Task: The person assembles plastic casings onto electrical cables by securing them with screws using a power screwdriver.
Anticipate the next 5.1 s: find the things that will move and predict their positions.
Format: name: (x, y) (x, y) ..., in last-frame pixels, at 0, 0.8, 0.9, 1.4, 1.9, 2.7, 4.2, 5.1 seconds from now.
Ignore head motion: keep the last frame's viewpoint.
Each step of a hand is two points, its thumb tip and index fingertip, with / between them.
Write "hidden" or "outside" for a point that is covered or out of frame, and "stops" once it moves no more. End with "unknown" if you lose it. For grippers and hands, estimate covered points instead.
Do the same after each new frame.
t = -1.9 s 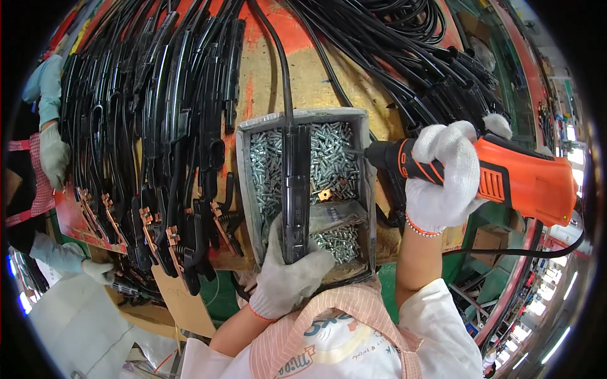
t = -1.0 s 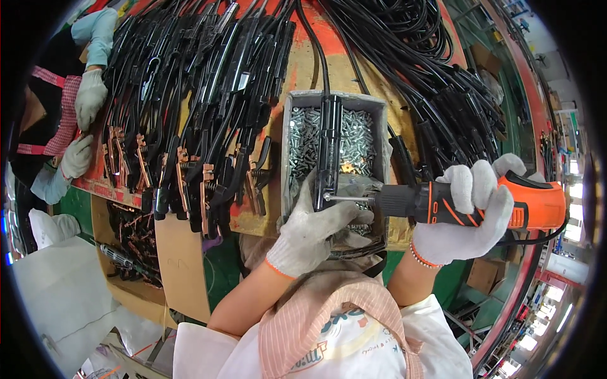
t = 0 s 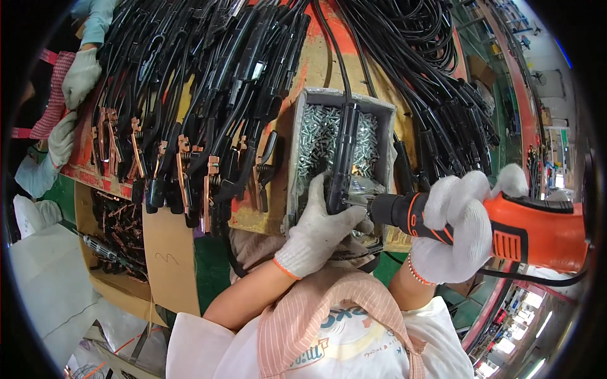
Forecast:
orange and black power screwdriver: (479, 226) (504, 289) (502, 291) (394, 152) (361, 155) (355, 159) (355, 159) (466, 239)
black cable clamp with plastic casing: (342, 159) (434, 149) (438, 148) hidden hidden hidden hidden hidden
black cable clamp with plastic casing: (263, 172) (263, 172) (263, 172) (263, 172) (252, 138) (334, 62) (343, 128) (328, 137)
left hand: (363, 209)/(337, 176) (457, 200)/(424, 174) (464, 195)/(429, 165) (331, 222)/(331, 199) (266, 160)/(265, 139) (334, 131)/(320, 126) (362, 192)/(337, 145) (337, 192)/(332, 160)
right hand: (472, 206)/(509, 174) (525, 296)/(537, 284) (524, 297)/(536, 285) (406, 169)/(435, 123) (371, 152)/(407, 112) outside/(314, 6) (363, 111)/(406, 68) (486, 238)/(515, 205)

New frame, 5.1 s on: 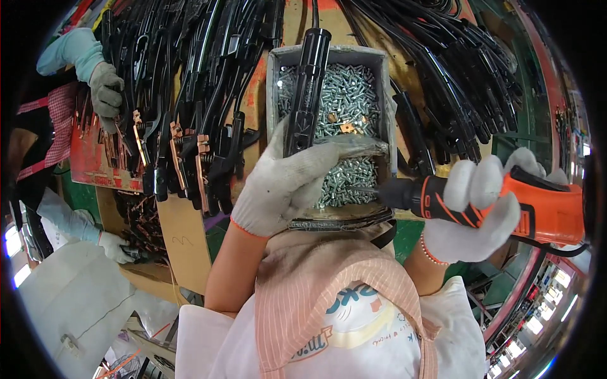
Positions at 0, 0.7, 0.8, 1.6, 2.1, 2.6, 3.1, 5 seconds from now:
orange and black power screwdriver: (484, 204) (469, 194) (479, 197) (472, 174) (480, 230) (481, 220) (483, 136) (490, 150)
black cable clamp with plastic casing: (307, 95) (291, 91) (292, 92) (311, 115) (315, 109) (313, 104) (304, 102) (314, 100)
left hand: (325, 153)/(321, 120) (319, 158)/(306, 117) (324, 154)/(310, 118) (265, 119)/(327, 146) (282, 120)/(327, 122) (286, 117)/(325, 125) (314, 151)/(315, 139) (347, 159)/(325, 130)
right hand: (509, 203)/(545, 158) (457, 183)/(511, 163) (451, 176)/(500, 159) (511, 159)/(538, 134) (479, 230)/(532, 193) (457, 211)/(542, 153) (490, 128)/(542, 102) (517, 131)/(540, 98)

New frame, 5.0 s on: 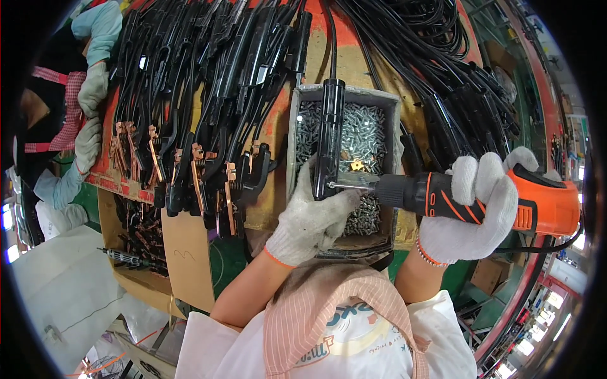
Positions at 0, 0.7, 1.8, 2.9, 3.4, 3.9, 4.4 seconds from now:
orange and black power screwdriver: (479, 199) (468, 231) (522, 281) (385, 184) (385, 184) (385, 184) (411, 196)
black cable clamp with plastic casing: (329, 140) (338, 145) (471, 143) hidden hidden hidden hidden
black cable clamp with plastic casing: (256, 172) (256, 172) (256, 172) (300, 79) (314, 98) (307, 116) (352, 100)
left hand: (354, 196)/(335, 167) (359, 194)/(330, 162) (495, 166)/(435, 128) (320, 191)/(302, 172) (278, 167)/(252, 121) (266, 114)/(241, 65) (325, 114)/(318, 83)
right hand: (503, 187)/(529, 155) (464, 205)/(506, 177) (537, 284)/(541, 269) (325, 7)/(293, 20) (296, 28)/(287, 35) (306, 17)/(298, 29) (376, 11)/(360, 19)

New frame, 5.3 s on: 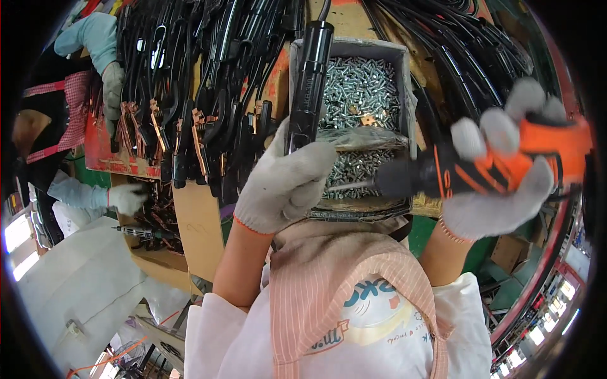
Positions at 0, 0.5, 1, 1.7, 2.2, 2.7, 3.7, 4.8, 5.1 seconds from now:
orange and black power screwdriver: (488, 169) (451, 176) (507, 188) (486, 163) (499, 191) (493, 186) (492, 241) (471, 89) (492, 117)
black cable clamp with plastic casing: (309, 90) (312, 92) (324, 94) (332, 107) (336, 109) (336, 109) (344, 105) (325, 107) (329, 107)
left hand: (322, 157)/(318, 121) (332, 159)/(319, 121) (347, 147)/(338, 142) (279, 117)/(345, 141) (293, 116)/(347, 134) (291, 116)/(344, 135) (313, 115)/(349, 126) (327, 165)/(330, 133) (335, 152)/(329, 130)
right hand: (548, 170)/(544, 98) (446, 163)/(489, 118) (523, 170)/(542, 139) (516, 140)/(522, 113) (532, 176)/(552, 138) (528, 168)/(543, 134) (499, 221)/(561, 190) (461, 87)/(513, 81) (487, 104)/(556, 101)

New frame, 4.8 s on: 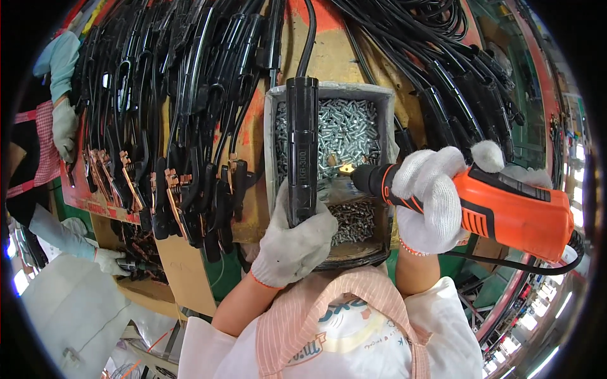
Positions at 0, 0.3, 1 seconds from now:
orange and black power screwdriver: (465, 199) (478, 210) (487, 238)
black cable clamp with plastic casing: (303, 152) (307, 152) (316, 150)
left hand: (306, 219)/(308, 181) (314, 206)/(307, 175) (350, 214)/(313, 167)
right hand: (455, 185)/(510, 162) (476, 193)/(550, 178) (511, 238)/(556, 196)

